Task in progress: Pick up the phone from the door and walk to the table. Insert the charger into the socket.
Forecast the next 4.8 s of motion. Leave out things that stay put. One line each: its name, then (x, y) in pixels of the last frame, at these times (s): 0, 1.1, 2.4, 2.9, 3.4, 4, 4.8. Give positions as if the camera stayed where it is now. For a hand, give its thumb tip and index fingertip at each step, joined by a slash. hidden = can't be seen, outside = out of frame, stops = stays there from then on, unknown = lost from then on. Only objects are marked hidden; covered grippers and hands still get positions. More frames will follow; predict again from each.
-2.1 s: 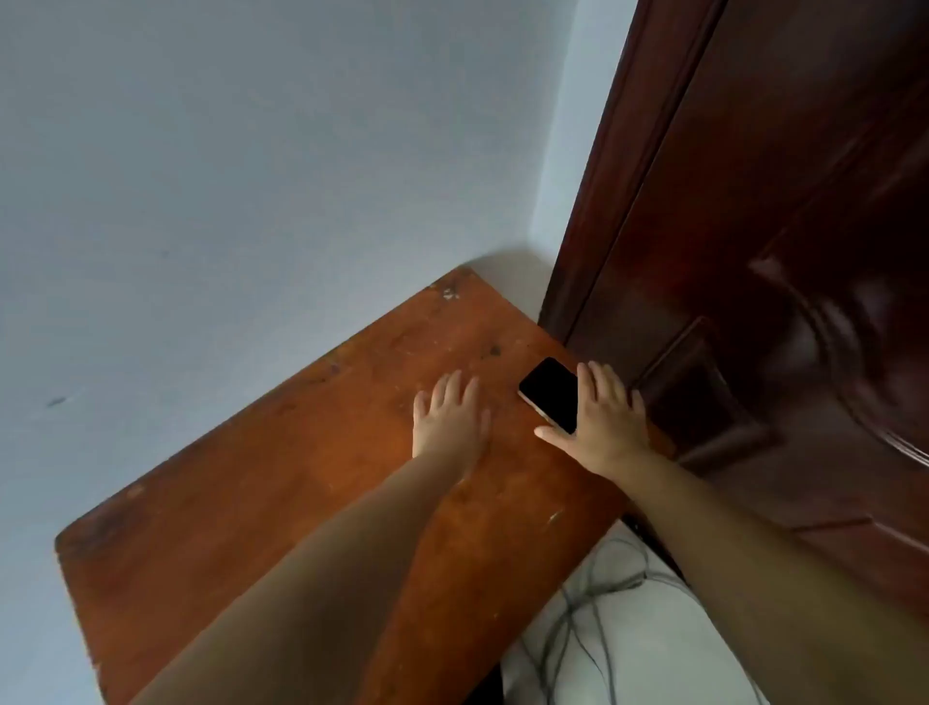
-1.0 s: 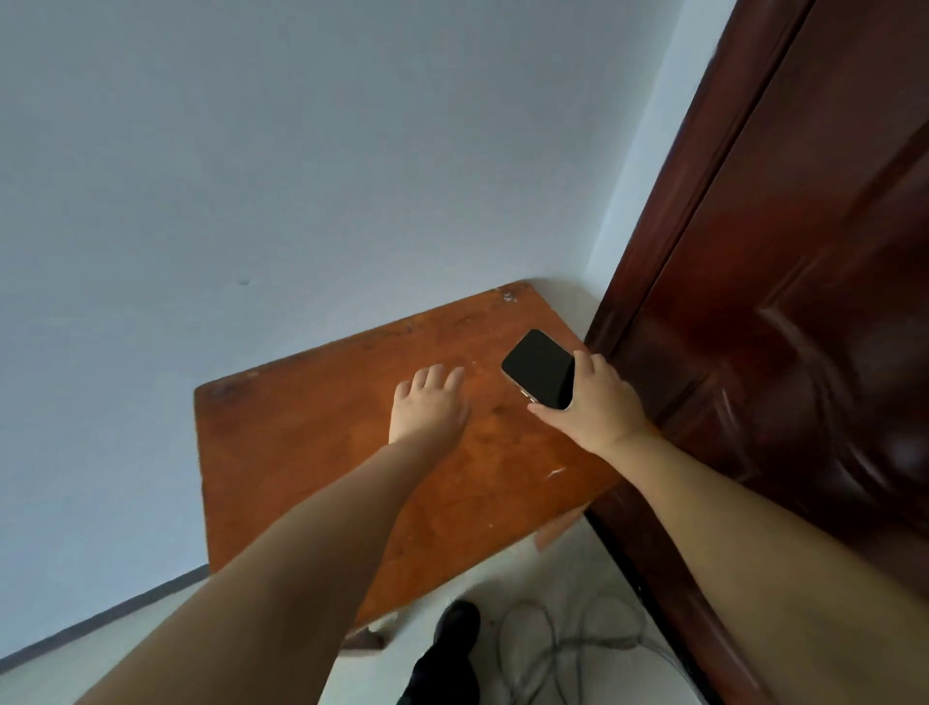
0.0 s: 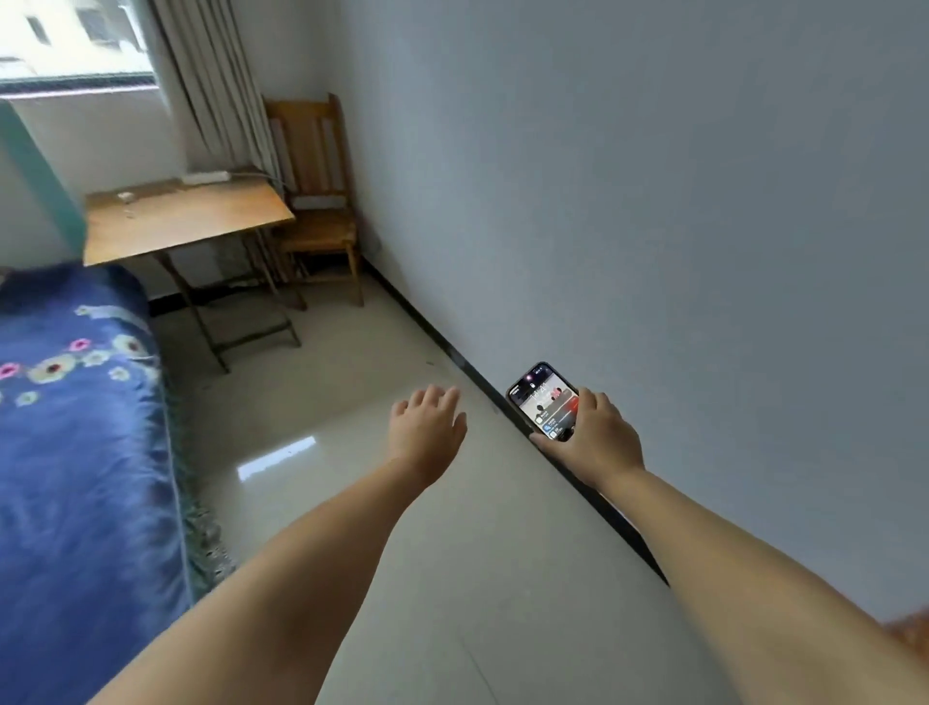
black smartphone: (550, 406) (255, 192) (199, 133) (200, 155) (199, 160) (172, 140) (172, 140)
white charger plug: (126, 196) (126, 196) (126, 196) (126, 196) (126, 196) (126, 196) (188, 166)
white charging cable: hidden (152, 205) (152, 205) (152, 205) (152, 205) (153, 209) (184, 198)
left hand: (461, 412)/(455, 388) (215, 230)/(201, 222) (187, 174)/(184, 175) (207, 200)/(206, 199) (207, 201)/(206, 199) (137, 209)/(145, 217) (133, 172)/(139, 176)
right hand: (531, 435)/(576, 406) (261, 228)/(282, 214) (215, 171)/(234, 169) (220, 192)/(238, 186) (223, 199)/(238, 191) (146, 190)/(144, 187) (186, 167)/(192, 166)

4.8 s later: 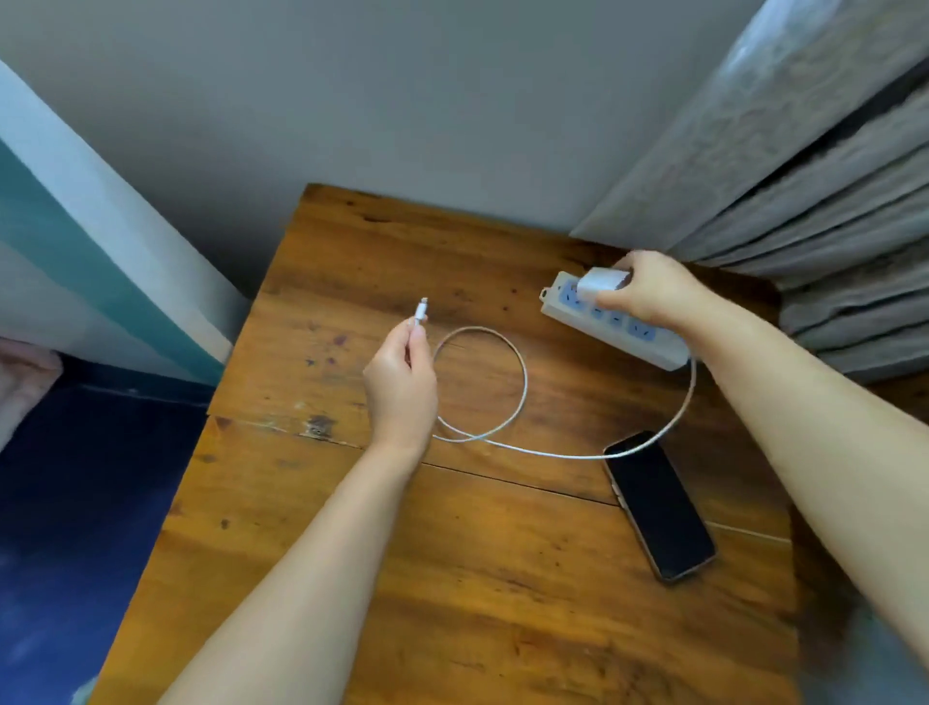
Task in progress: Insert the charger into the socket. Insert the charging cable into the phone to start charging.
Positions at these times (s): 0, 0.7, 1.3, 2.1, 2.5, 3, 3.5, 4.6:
black smartphone: (659, 506) (659, 506) (659, 506) (659, 506) (628, 520) (392, 460) (366, 498) (332, 475)
white charger plug: (601, 285) (626, 306) stops
white charging cable: (511, 422) (574, 439) (581, 424) (688, 401) (656, 370) (578, 411) (555, 451) (575, 450)
left hand: (409, 327)/(425, 326) (487, 353)/(504, 354) (521, 357)/(557, 371) (617, 516)/(649, 512) (528, 424)/(558, 436) (352, 364)/(432, 358) (341, 393)/(427, 384) (340, 380)/(397, 363)
right hand: (594, 298)/(612, 273) (621, 320)/(638, 300) (582, 284)/(586, 274) (689, 485)/(682, 494) (621, 452)/(601, 459) (485, 463)/(463, 482) (431, 493)/(409, 517) (468, 421)/(430, 435)

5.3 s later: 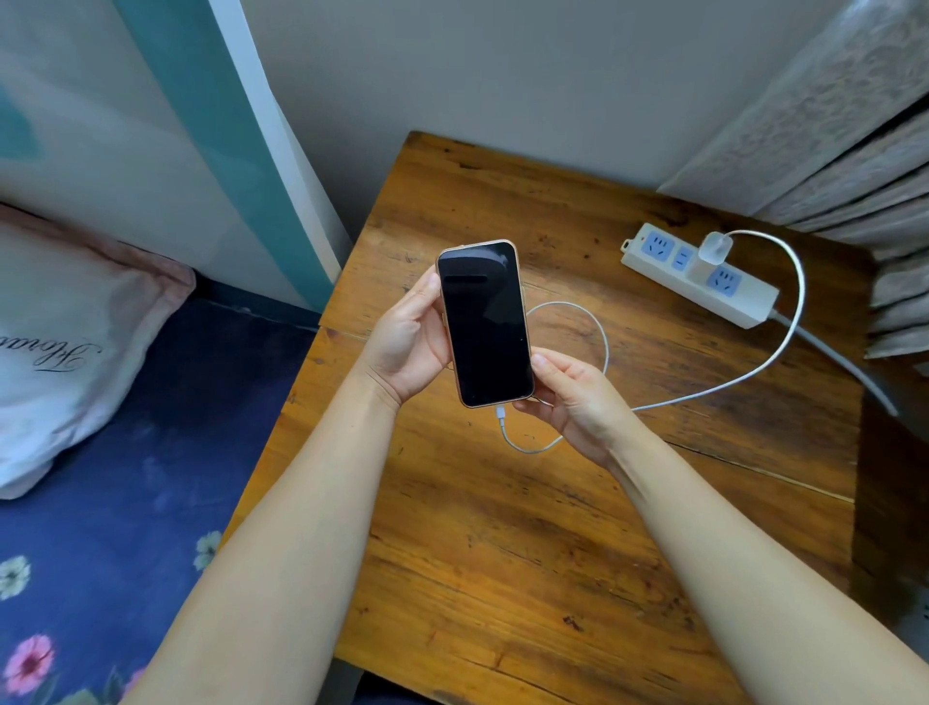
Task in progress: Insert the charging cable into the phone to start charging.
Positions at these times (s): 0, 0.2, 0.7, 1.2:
black smartphone: (486, 324) (483, 325) (457, 327) (426, 337)
left hand: (446, 272)/(472, 260) (443, 273)/(472, 260) (410, 278)/(436, 269) (382, 275)/(407, 292)
right hand: (527, 358)/(502, 348) (525, 359)/(500, 350) (499, 352)/(478, 344) (462, 350)/(448, 347)

